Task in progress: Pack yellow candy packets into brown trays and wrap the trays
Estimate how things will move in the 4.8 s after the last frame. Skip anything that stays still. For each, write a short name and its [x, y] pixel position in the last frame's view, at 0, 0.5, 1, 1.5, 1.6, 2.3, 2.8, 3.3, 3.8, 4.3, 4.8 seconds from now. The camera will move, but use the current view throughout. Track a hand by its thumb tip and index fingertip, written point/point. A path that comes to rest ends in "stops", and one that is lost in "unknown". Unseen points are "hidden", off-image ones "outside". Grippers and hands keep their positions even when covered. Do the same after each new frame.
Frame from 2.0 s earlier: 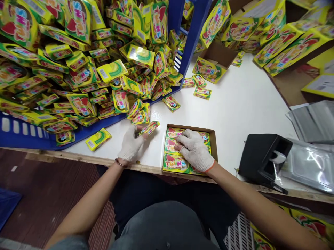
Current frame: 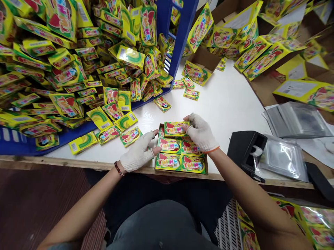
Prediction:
yellow candy packet: [176, 128] [168, 131] hidden hidden hidden hidden hidden hidden hidden hidden hidden
yellow candy packet: hidden [149, 158] [157, 140] [189, 134] [186, 131] [189, 134] [192, 135] stops
yellow candy packet: [126, 122] [126, 122] [126, 122] [126, 122] [126, 122] [126, 122] [128, 122] [174, 155] [168, 162] stops
yellow candy packet: [131, 136] [131, 136] [131, 136] [131, 136] [131, 136] [131, 136] [131, 136] [131, 136] [141, 138] [145, 134] [175, 140]
left hand: [160, 148]/[158, 131] [149, 163]/[149, 150] [158, 134]/[153, 126] [181, 143]/[192, 139] [186, 145]/[198, 140] [188, 149]/[188, 137] [127, 127]/[124, 121] [162, 155]/[172, 149] [135, 142]/[130, 133] [150, 140]/[144, 119] [135, 140]/[133, 125]
right hand: [182, 125]/[182, 122] [175, 134]/[170, 130] [169, 137]/[163, 132] [187, 119]/[180, 126] [189, 124]/[184, 126] [193, 138]/[190, 133] [177, 153]/[176, 137] [177, 147]/[173, 143] [166, 159]/[168, 157] [178, 146]/[176, 141] [179, 136]/[181, 130]

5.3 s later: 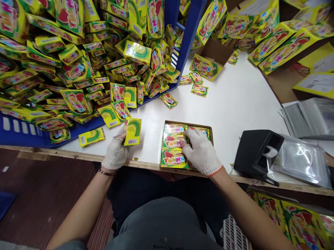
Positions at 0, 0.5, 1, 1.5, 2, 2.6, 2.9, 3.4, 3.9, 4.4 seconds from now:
yellow candy packet: [133, 131] [183, 127] [188, 117] [175, 127] stops
yellow candy packet: [110, 116] [110, 116] [110, 116] [109, 115] [123, 114] [205, 157] [198, 159] [200, 160] stops
yellow candy packet: [122, 110] [122, 110] [122, 110] [122, 110] [126, 109] [130, 108] [129, 110] [188, 130] [201, 143] [198, 143]
yellow candy packet: [117, 92] [117, 92] [117, 92] [117, 92] [117, 92] [117, 92] [117, 92] [117, 92] [118, 91] [148, 106]
yellow candy packet: [130, 97] [130, 97] [130, 97] [130, 97] [130, 97] [130, 97] [130, 97] [130, 97] [132, 94] [152, 114]
left hand: [127, 129]/[134, 126] [173, 136]/[182, 124] [184, 125]/[180, 122] [125, 121]/[108, 109] [115, 118]/[123, 116] [143, 117]/[134, 105] [137, 115]/[120, 106] [179, 141]/[179, 116] [143, 104]/[133, 93] [137, 101]/[150, 106]
right hand: [182, 139]/[182, 134] [188, 121]/[183, 119] [188, 122]/[184, 117] [174, 124]/[170, 123] [172, 131]/[170, 121] [201, 148]/[202, 155] [192, 153]/[190, 153] [189, 140]/[187, 129] [202, 137]/[196, 139] [195, 138]/[190, 137]

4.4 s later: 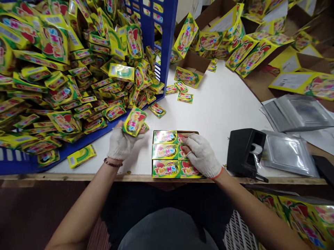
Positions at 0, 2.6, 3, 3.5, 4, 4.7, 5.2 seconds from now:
clear plastic lid: [288, 153] hidden hidden outside [184, 150] stops
left hand: [124, 117]/[138, 120] [198, 154]/[198, 136] [197, 155]/[199, 136] [200, 154]/[199, 135] unknown

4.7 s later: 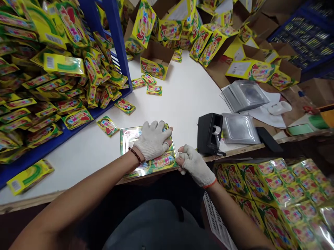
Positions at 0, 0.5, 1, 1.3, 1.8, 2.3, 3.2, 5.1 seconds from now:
brown tray box with yellow printed sides: [148, 150] [148, 150] [148, 150] [148, 150] [148, 150] [148, 150] [148, 148] [156, 129]
clear plastic lid: [147, 149] [146, 148] [145, 145] [145, 145] [145, 145] [147, 147] [148, 148] [156, 129]
strip of clear tape: hidden hidden [224, 150] [221, 147] [214, 158] [176, 142] hidden hidden
left hand: [170, 141]/[171, 129] [175, 152]/[172, 130] [175, 151]/[172, 130] [175, 150]/[172, 130] [174, 151]/[172, 130] [176, 152]/[173, 130] [140, 159]/[142, 141] [156, 153]/[159, 154]
right hand: [174, 158]/[179, 153] [176, 162]/[180, 162] [230, 148]/[226, 152] [222, 146]/[222, 151] [214, 161]/[214, 168] [175, 142]/[182, 146] [168, 168]/[161, 156] [211, 166]/[210, 172]

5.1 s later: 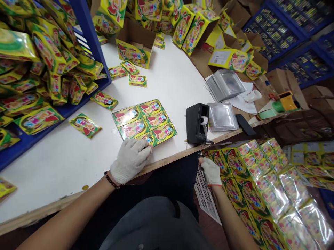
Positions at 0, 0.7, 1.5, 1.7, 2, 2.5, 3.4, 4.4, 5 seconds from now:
clear plastic lid: [144, 124] [144, 123] [149, 122] [148, 122] [148, 122] [147, 124] [150, 119] stops
strip of clear tape: [200, 158] [162, 144] hidden hidden hidden hidden hidden hidden hidden
left hand: [147, 150]/[150, 151] [150, 151]/[157, 144] [129, 122]/[133, 113] [136, 145]/[140, 132] [137, 148]/[148, 146] [133, 150]/[126, 138] [136, 139]/[132, 144] [130, 138]/[129, 146] [136, 139]/[133, 143]
right hand: [201, 155]/[200, 160] [162, 145]/[164, 152] [167, 120]/[168, 122] [165, 117]/[168, 106] [168, 134]/[164, 123] [152, 146]/[144, 138] [144, 145]/[136, 138] [139, 145]/[133, 136] [140, 145]/[133, 136]

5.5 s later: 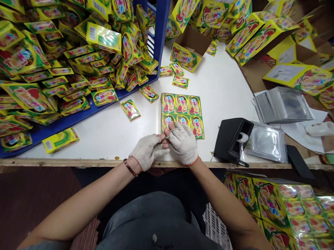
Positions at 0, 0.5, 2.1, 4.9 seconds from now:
brown tray box with yellow printed sides: [182, 117] [182, 117] [181, 110] outside
clear plastic lid: [182, 116] [182, 117] [181, 110] outside
left hand: [166, 135]/[163, 139] [165, 135]/[161, 136] [173, 132]/[176, 135] unknown
right hand: [168, 139]/[163, 131] [169, 140]/[167, 131] [234, 163]/[234, 170] outside

